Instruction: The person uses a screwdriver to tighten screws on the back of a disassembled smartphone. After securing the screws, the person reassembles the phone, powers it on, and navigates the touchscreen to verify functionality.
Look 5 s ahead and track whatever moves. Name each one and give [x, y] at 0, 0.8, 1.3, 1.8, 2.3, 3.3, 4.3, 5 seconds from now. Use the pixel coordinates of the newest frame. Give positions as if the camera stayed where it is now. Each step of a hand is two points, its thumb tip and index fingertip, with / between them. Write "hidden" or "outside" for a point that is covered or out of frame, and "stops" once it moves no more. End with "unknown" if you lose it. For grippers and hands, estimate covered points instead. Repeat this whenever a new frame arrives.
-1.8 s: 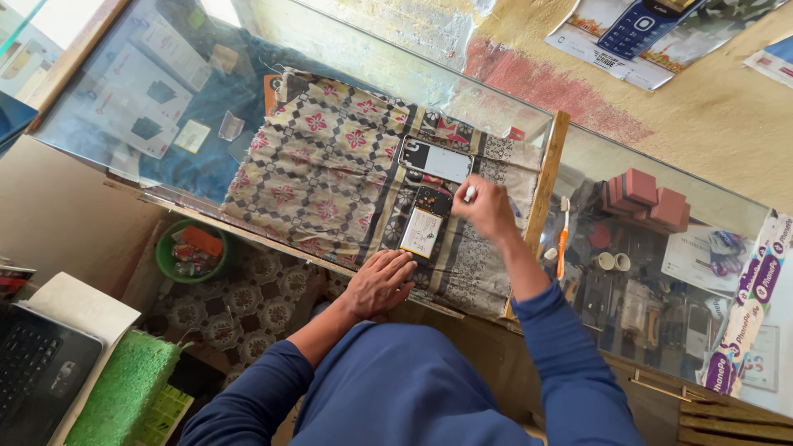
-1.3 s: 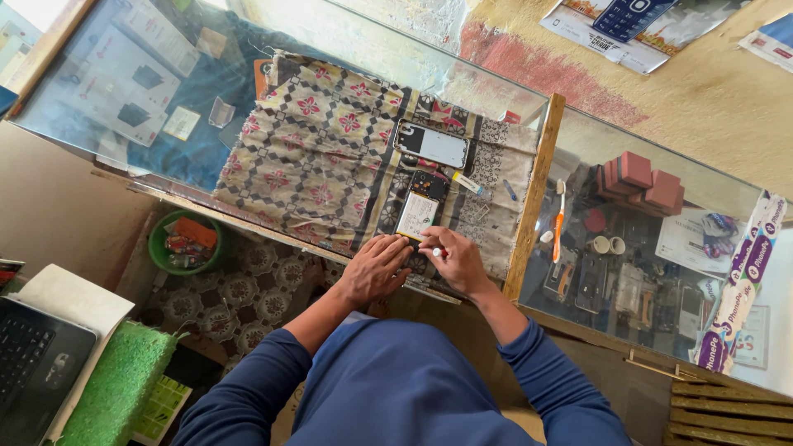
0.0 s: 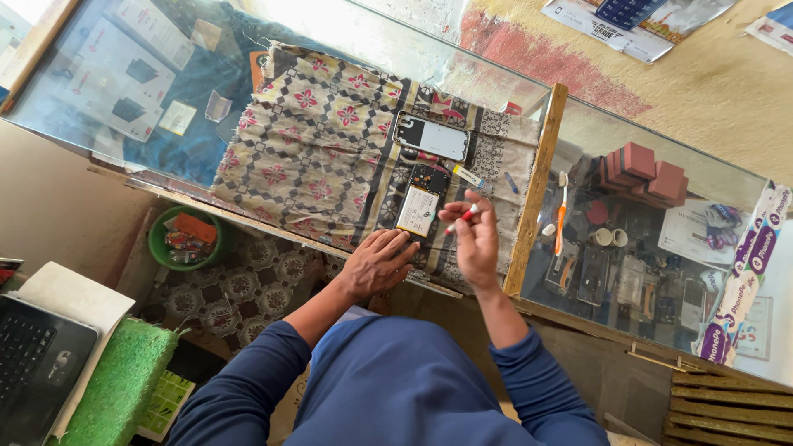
small red screwdriver with white cap: [465, 218] [443, 229] [441, 228] [427, 235] [420, 237] [430, 228] [484, 196] [443, 128]
right hand: [459, 221]/[466, 194] [444, 228]/[450, 210] [440, 225]/[448, 205] [425, 236]/[423, 215] [417, 236]/[422, 225] [427, 230]/[425, 214] [475, 197]/[484, 174] [430, 122]/[433, 126]

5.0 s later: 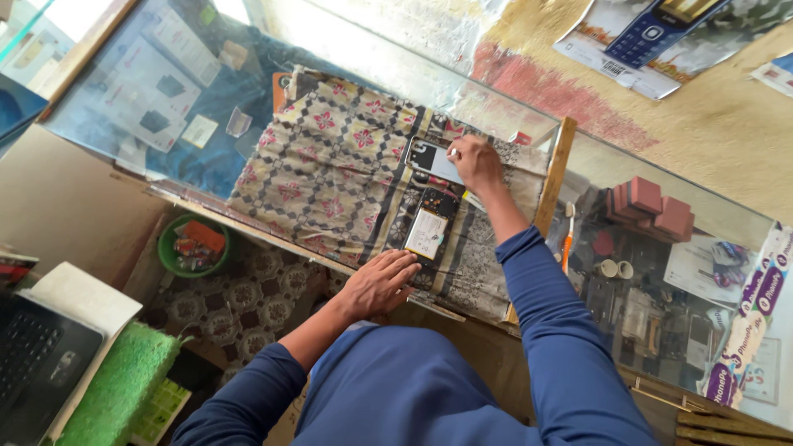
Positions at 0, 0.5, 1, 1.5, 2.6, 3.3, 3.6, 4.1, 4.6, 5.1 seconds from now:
small red screwdriver with white cap: [454, 154] [440, 214] [425, 256] [431, 249] [444, 244] [442, 245] [442, 245] [442, 245] [438, 247] [433, 252]
left hand: [411, 290]/[416, 266] [401, 282]/[403, 252] [402, 282]/[408, 254] stops
right hand: [441, 147]/[445, 152] [430, 215]/[430, 217] [427, 256]/[419, 253] [423, 249]/[418, 246] [447, 240]/[454, 234] [448, 239]/[455, 234] [448, 240]/[456, 233] [447, 240]/[454, 232] [438, 246]/[444, 239] [432, 250]/[436, 244]

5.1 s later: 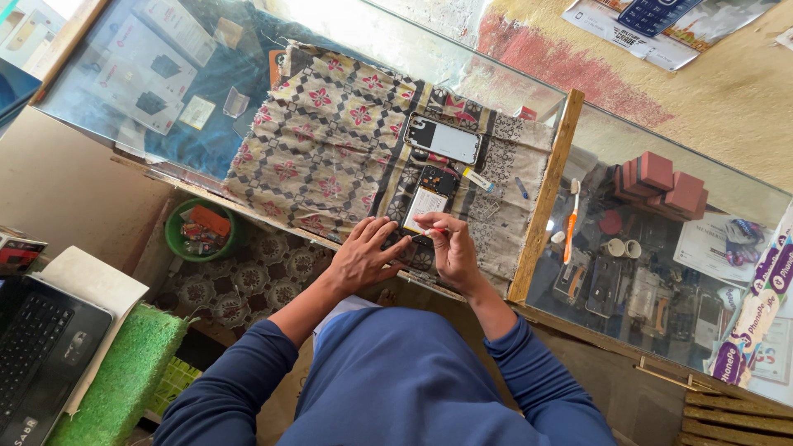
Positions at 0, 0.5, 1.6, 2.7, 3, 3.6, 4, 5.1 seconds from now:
small red screwdriver with white cap: [434, 232] [419, 230] [419, 226] [415, 229] [421, 231] [498, 173] [476, 135] [457, 131]
right hand: [433, 230]/[437, 223] [413, 235]/[411, 217] [417, 222]/[421, 213] [422, 228]/[419, 217] [421, 230]/[418, 219] [495, 172]/[494, 153] [463, 133]/[466, 131] [443, 124]/[450, 132]

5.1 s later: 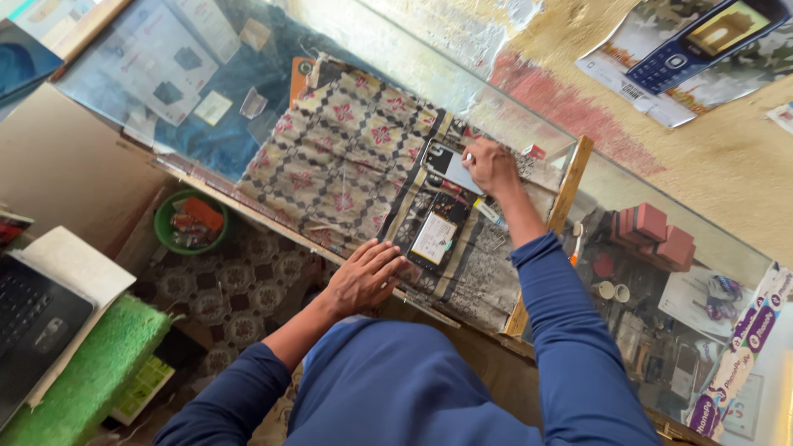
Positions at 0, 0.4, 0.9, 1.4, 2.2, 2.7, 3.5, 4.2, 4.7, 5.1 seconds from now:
small red screwdriver with white cap: [468, 159] [429, 224] [422, 249] [424, 248] [447, 243] [441, 248] [438, 250] [406, 250] stops
left hand: [395, 282]/[404, 258] [396, 283]/[402, 255] [396, 282]/[403, 253] [396, 281]/[402, 252] [395, 276]/[405, 249] [393, 274]/[405, 250] [391, 277]/[401, 251] [402, 270]/[402, 254] [404, 263]/[401, 254] [403, 264]/[402, 256]
right hand: [455, 151]/[461, 159] [421, 230]/[423, 228] [419, 253]/[413, 249] [419, 250]/[411, 247] [450, 239]/[454, 233] [442, 246]/[448, 238] [436, 249]/[441, 241] [406, 251]/[403, 233] [408, 243]/[416, 228] [408, 248]/[417, 234]

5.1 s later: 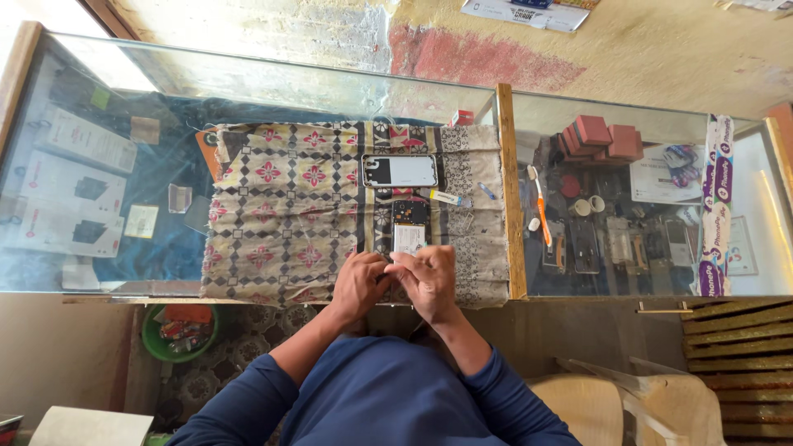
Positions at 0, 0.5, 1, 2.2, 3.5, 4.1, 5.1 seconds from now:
small red screwdriver with white cap: [392, 265] [385, 260] [383, 270] [472, 242] [422, 168] [424, 183] [420, 270]
left hand: [395, 278]/[390, 271] [391, 280]/[387, 272] [389, 281]/[387, 276] [389, 292]/[394, 271] [408, 290]/[409, 273] [394, 283]/[398, 267] [395, 279]/[398, 268]
right hand: [392, 265]/[394, 249] [390, 279]/[387, 258] [389, 276]/[385, 262] [471, 243]/[485, 218] [415, 150]/[420, 150] [412, 161]/[424, 163] [412, 273]/[414, 266]

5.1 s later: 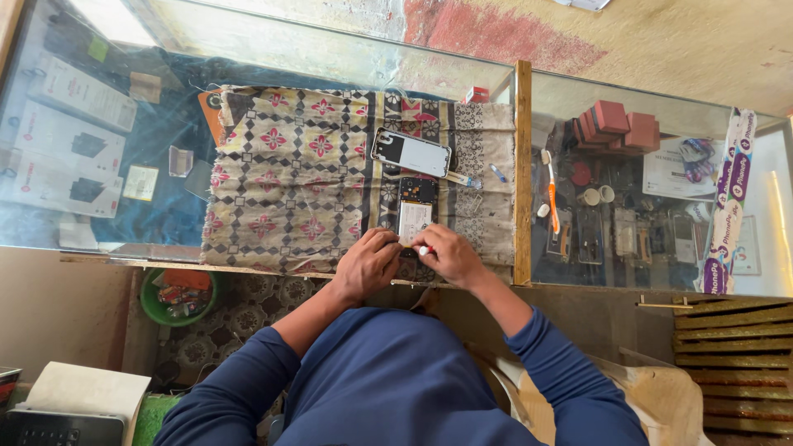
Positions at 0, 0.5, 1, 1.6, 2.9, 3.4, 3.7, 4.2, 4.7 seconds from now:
small red screwdriver with white cap: [423, 250] [426, 261] [462, 215] [439, 229] [419, 241] stops
left hand: [397, 257]/[400, 246] [398, 259]/[401, 247] [400, 266]/[407, 251] [399, 268]/[408, 253] [401, 267]/[408, 252] [404, 255]/[405, 245] [408, 246]/[412, 235] [416, 244]/[420, 234] [414, 242]/[419, 234]
right hand: [414, 252]/[417, 245] [427, 255]/[414, 244] [456, 222]/[465, 193] [435, 234]/[451, 207] [418, 244]/[418, 229] stops

